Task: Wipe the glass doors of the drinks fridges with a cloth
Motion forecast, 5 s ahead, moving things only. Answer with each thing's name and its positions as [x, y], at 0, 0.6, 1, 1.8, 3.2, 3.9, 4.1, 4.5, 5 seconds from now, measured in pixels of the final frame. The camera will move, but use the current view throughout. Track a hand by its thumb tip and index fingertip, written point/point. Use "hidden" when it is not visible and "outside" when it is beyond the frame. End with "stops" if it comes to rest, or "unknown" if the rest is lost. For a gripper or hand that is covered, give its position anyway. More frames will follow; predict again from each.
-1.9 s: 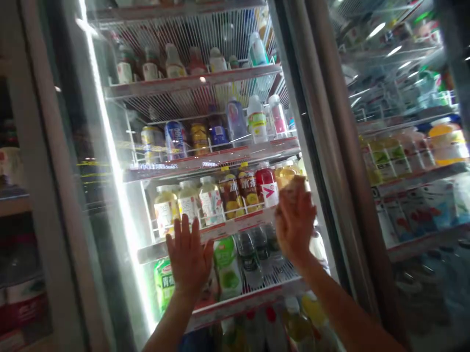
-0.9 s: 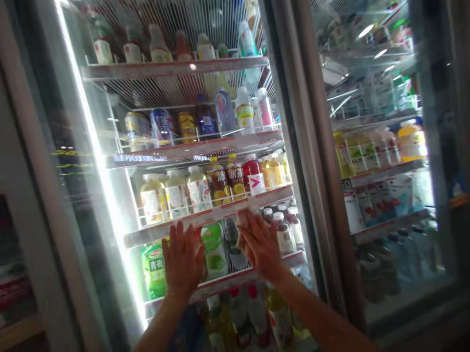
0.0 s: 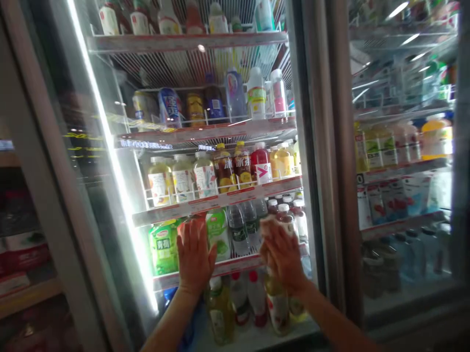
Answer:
small pale cleaning cloth: [270, 230] [211, 266] [166, 304] [104, 225] [230, 184] [258, 167] [282, 145] [292, 141] [277, 110]
left hand: [212, 243]/[204, 226] [180, 284]/[186, 265] [130, 301]/[134, 277] [87, 281]/[70, 259] [196, 191]/[186, 168] [195, 192]/[186, 170] [198, 190]/[189, 167] [214, 173]/[210, 154] [191, 182]/[184, 162]
right hand: [270, 248]/[262, 232] [228, 266]/[214, 261] [182, 299]/[165, 297] [125, 249]/[101, 240] [238, 195]/[227, 181] [263, 179]/[255, 163] [277, 172]/[274, 151] [286, 156]/[287, 137] [253, 150]/[253, 127]

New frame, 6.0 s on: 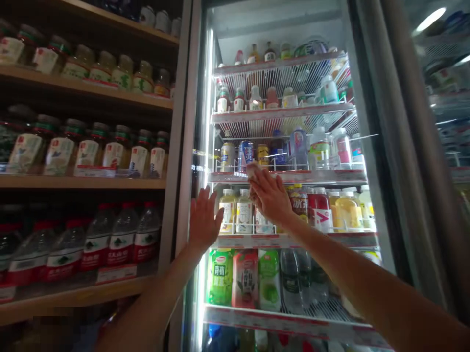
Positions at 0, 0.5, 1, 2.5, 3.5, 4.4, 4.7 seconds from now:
small pale cleaning cloth: [253, 174] [238, 174] hidden [270, 160] [283, 132] [300, 125] [248, 121]
left hand: [222, 208]/[218, 192] [262, 187]/[262, 177] unknown
right hand: [248, 204]/[242, 189] [314, 179]/[310, 162] [328, 173]/[327, 158] [332, 174]/[330, 158] [323, 140]/[324, 128] [340, 149]/[342, 134] [340, 149]/[341, 134]

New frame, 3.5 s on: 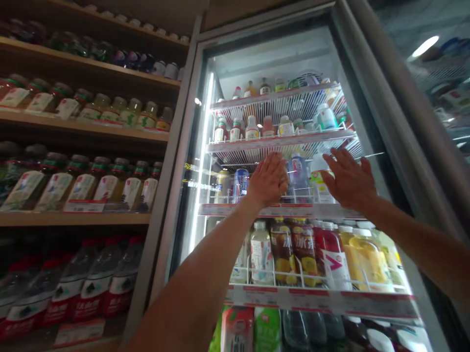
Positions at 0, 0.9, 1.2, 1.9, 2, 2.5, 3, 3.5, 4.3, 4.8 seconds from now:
small pale cleaning cloth: [278, 162] [297, 155] [240, 152] [265, 208] [208, 203] [187, 234] [186, 300] [215, 303] [307, 232] [369, 231]
left hand: [275, 177]/[274, 159] [300, 168]/[297, 152] [268, 165]/[263, 148] [263, 230]/[269, 207] [227, 226]/[225, 203] [222, 258]/[216, 234] [209, 338]/[205, 310] [222, 335]/[220, 306] [310, 271]/[315, 242] [358, 245]/[370, 224]
right hand: [324, 172]/[325, 157] [347, 183]/[347, 164] [346, 183]/[346, 165] [314, 198]/[315, 175] [317, 201]/[318, 178] [334, 234]/[337, 207] [320, 282]/[320, 252] [337, 294]/[339, 264] [397, 285]/[406, 253] [411, 229]/[427, 198]

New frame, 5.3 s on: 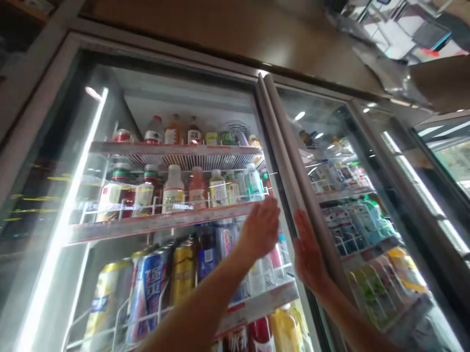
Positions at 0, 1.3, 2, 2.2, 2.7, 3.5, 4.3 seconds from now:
small pale cleaning cloth: [270, 206] [146, 135] [119, 161] [73, 132] [146, 145] [228, 127] [235, 130]
left hand: [281, 237]/[285, 217] [162, 157]/[161, 141] [109, 179]/[114, 156] [112, 162]/[111, 140] [154, 169]/[160, 148] [111, 170]/[93, 146] [107, 154]/[94, 136]
right hand: [298, 239]/[299, 215] [235, 164]/[235, 150] [203, 176]/[203, 159] [206, 176]/[205, 160] [197, 173]/[198, 156] [220, 147]/[219, 136] [216, 149]/[219, 137]

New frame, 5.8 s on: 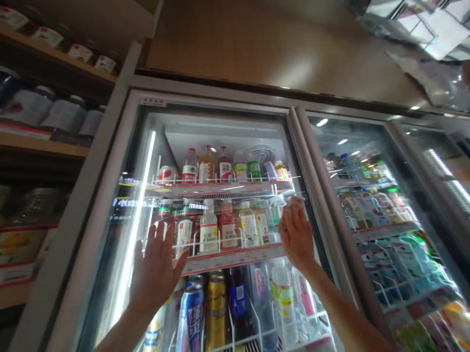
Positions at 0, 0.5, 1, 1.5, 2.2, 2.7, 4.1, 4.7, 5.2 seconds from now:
small pale cleaning cloth: [295, 207] [240, 222] [254, 221] [234, 224] [202, 228] [195, 218] [160, 251] [214, 225] [238, 182]
left hand: [184, 249]/[170, 223] [169, 270]/[160, 244] [170, 271]/[160, 244] [170, 270]/[162, 244] [229, 257]/[221, 231] [199, 241]/[197, 220] [156, 289]/[169, 261] [203, 241]/[214, 218] [250, 214]/[255, 197]
right hand: [268, 232]/[267, 213] [238, 250]/[234, 229] [247, 248]/[241, 228] unknown

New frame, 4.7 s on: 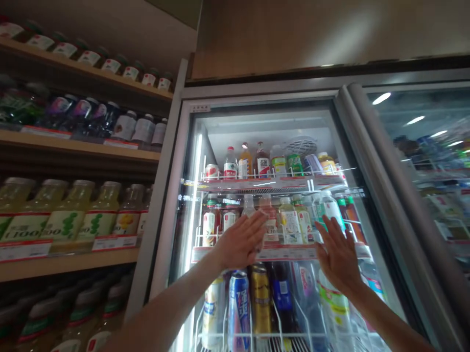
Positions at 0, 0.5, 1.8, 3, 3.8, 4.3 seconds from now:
small pale cleaning cloth: [260, 218] [281, 177] [328, 242] [224, 241] [208, 244] [225, 255]
left hand: [250, 233]/[260, 212] [296, 210]/[300, 192] [335, 281]/[346, 261] [217, 266]/[230, 247] [206, 271]/[213, 249] [231, 304]/[242, 279]
right hand: [319, 242]/[316, 221] [356, 241]/[355, 218] [383, 262]/[381, 234] [279, 262]/[274, 239] [266, 262]/[260, 240] [285, 285]/[278, 262]

